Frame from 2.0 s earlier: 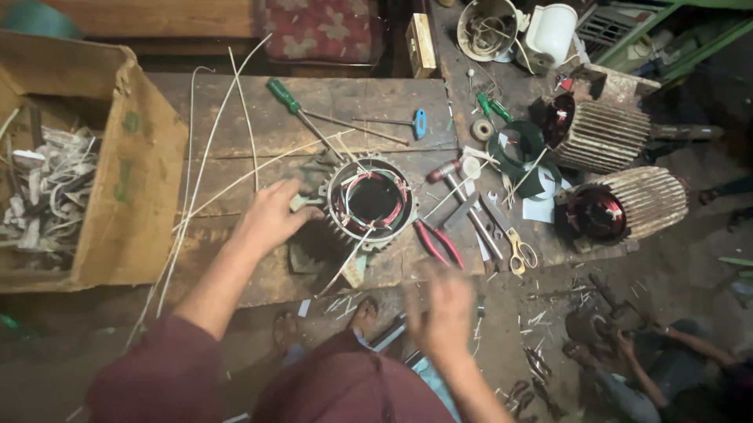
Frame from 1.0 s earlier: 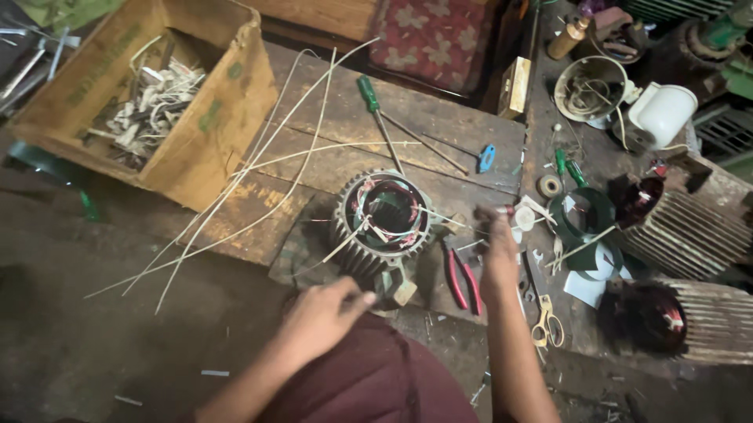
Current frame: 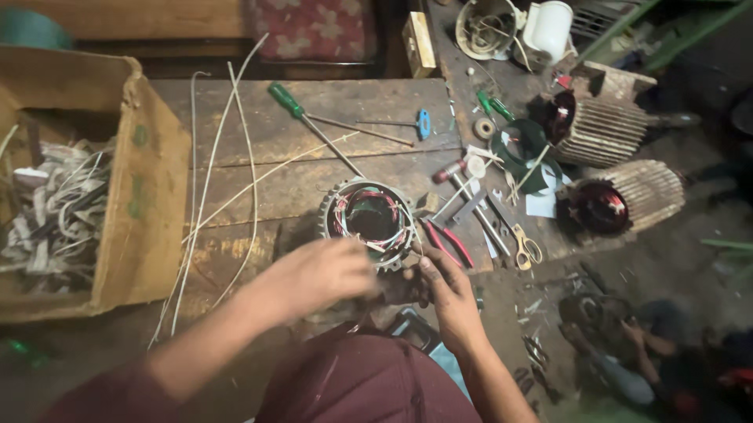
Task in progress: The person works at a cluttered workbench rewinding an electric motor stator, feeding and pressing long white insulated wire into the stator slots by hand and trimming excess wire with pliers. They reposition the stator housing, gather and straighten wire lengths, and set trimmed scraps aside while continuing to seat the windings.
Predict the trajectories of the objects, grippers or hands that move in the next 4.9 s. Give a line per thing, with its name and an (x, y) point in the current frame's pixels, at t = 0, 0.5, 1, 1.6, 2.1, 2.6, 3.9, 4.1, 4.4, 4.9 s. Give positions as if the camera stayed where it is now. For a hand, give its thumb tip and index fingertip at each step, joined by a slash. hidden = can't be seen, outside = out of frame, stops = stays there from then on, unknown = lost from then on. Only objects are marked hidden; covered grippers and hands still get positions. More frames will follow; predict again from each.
left hand: (352, 294)/(368, 287) (405, 248)/(405, 233) (415, 243)/(425, 224) (410, 239)/(416, 225) (405, 235)/(410, 228) (411, 239)/(416, 229) (414, 238)/(418, 226) (414, 241)/(421, 226) (411, 243)/(420, 228) (404, 242)/(406, 224)
right hand: (424, 262)/(413, 248) (412, 265)/(404, 254) (424, 265)/(418, 263) (422, 279)/(427, 247) (415, 250)/(417, 238) (426, 265)/(428, 232) (422, 255)/(430, 243) (433, 257)/(425, 258) (426, 262)/(432, 250) (418, 268)/(425, 249)

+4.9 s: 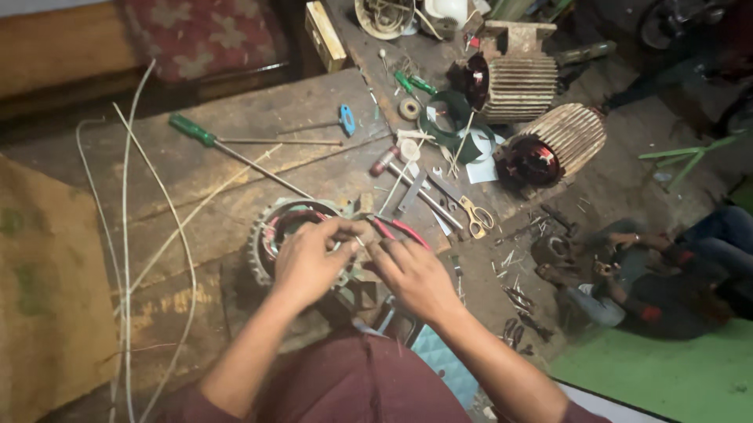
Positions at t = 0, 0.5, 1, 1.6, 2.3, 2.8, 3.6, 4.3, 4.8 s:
red-handled pliers: (392, 228) (390, 235) (405, 223) (390, 263) (376, 257) (384, 243) (420, 290) (403, 294) (397, 292)
left hand: (356, 247)/(354, 228) (345, 258)/(345, 240) (390, 267)/(375, 260) (361, 276)/(350, 270) (352, 272)/(347, 264) (353, 264)/(351, 250) (189, 288)/(187, 279) (369, 231)/(355, 228) (370, 234)/(351, 237)
right hand: (376, 269)/(377, 248) (408, 251)/(412, 240) (413, 233)/(406, 230) (401, 280)/(399, 263) (376, 274)/(367, 262) (381, 254)/(381, 246) (421, 311)/(427, 290) (405, 314)/(419, 305) (397, 312)/(416, 306)

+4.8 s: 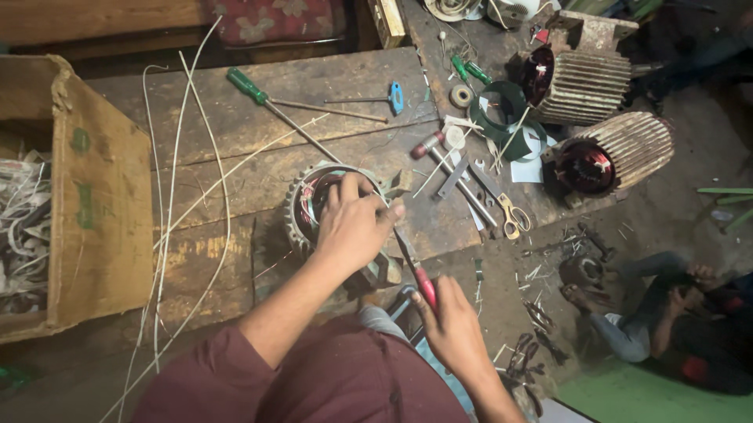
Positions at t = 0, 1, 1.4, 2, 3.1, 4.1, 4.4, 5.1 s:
red-handled pliers: (419, 276) (425, 270) (431, 278) (422, 287) (423, 266) (429, 298) (448, 254) (455, 206)
left hand: (401, 214)/(382, 215) (404, 212)/(387, 210) (403, 207)/(388, 205) (404, 208)/(389, 203) (402, 209)/(387, 204) (401, 216)/(385, 214) (393, 231)/(371, 213) (392, 295)/(294, 269)
right hand: (416, 297)/(435, 294) (417, 281)/(435, 255) (431, 297)/(445, 288) (414, 312)/(411, 272) (419, 283)/(439, 280) (421, 289)/(415, 293) (446, 271)/(444, 265) (401, 178)/(387, 176)

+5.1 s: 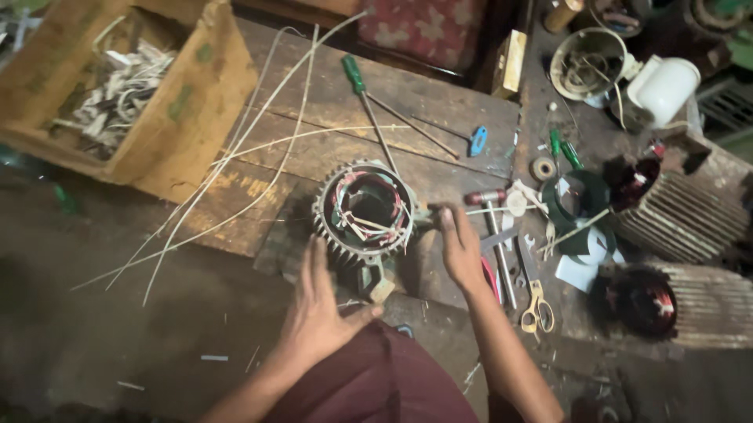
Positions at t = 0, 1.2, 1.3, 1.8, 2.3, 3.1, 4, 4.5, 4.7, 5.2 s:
red-handled pliers: (489, 275) (489, 275) (489, 275) (489, 275) (489, 275) (489, 275) (489, 275) (489, 275) (489, 275) (465, 251)
left hand: (379, 312)/(308, 240) (383, 258)/(374, 245) (380, 262)/(373, 248) (388, 261)/(387, 250) (386, 258)/(378, 254) (387, 257)/(381, 249) (370, 252)/(373, 236) (376, 252)/(375, 244) (379, 255)/(376, 244) (369, 245)/(393, 232)
right hand: (446, 214)/(435, 207) (394, 252)/(392, 238) (394, 256)/(390, 239) (416, 260)/(414, 253) (412, 262)/(413, 257) (406, 264)/(405, 254) (403, 259)/(406, 246) (396, 254)/(396, 243) (403, 271)/(410, 259) (460, 275)/(475, 258)

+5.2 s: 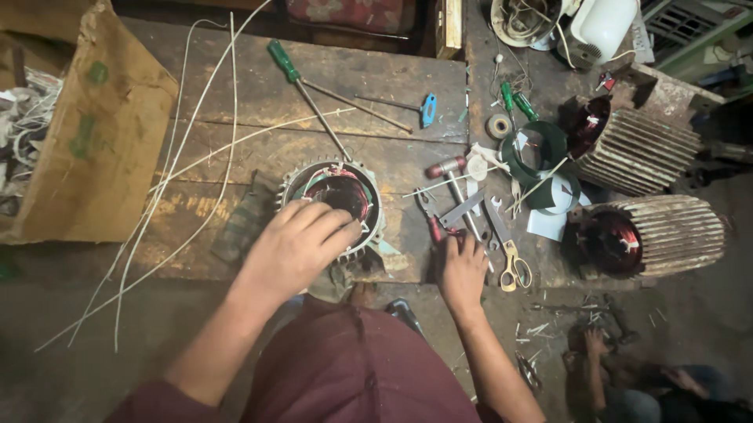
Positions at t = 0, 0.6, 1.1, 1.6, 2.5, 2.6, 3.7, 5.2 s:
red-handled pliers: (438, 223) (452, 303) (394, 249) (393, 251) (444, 266) (437, 252) (425, 241) (444, 245)
left hand: (334, 245)/(356, 227) (337, 232)/(337, 219) (333, 219)/(337, 209) (322, 222)/(335, 213) (361, 244)/(351, 237) (354, 246)/(344, 231) (350, 245)/(353, 237) (345, 181)/(339, 169)
right hand: (438, 247)/(449, 228) (457, 325)/(447, 298) (402, 272)/(408, 246) (398, 268)/(408, 248) (450, 279)/(463, 270) (439, 267)/(452, 254) (425, 257)/(434, 236) (386, 204)/(393, 191)

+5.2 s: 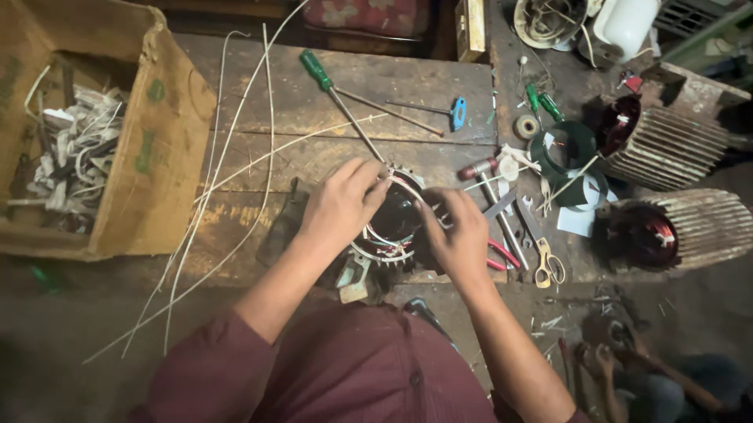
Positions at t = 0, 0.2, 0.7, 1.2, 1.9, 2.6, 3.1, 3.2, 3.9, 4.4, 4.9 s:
left hand: (385, 186)/(380, 175) (382, 190)/(376, 183) (394, 200)/(394, 186) (378, 221)/(375, 202) (374, 235)/(368, 216) (373, 259)/(389, 233) (361, 303)/(363, 281) (374, 312)/(384, 292) (406, 304)/(387, 286) (407, 274)/(388, 271) (442, 287)/(440, 271)
right hand: (423, 207)/(430, 194) (417, 199)/(421, 190) (422, 202)/(427, 194) (417, 202)/(426, 197) (415, 206)/(422, 200) (433, 209)/(427, 196) (460, 275)/(457, 261) (458, 274)/(455, 261) (460, 273)/(448, 256) (444, 295)/(440, 281) (463, 270)/(464, 245)

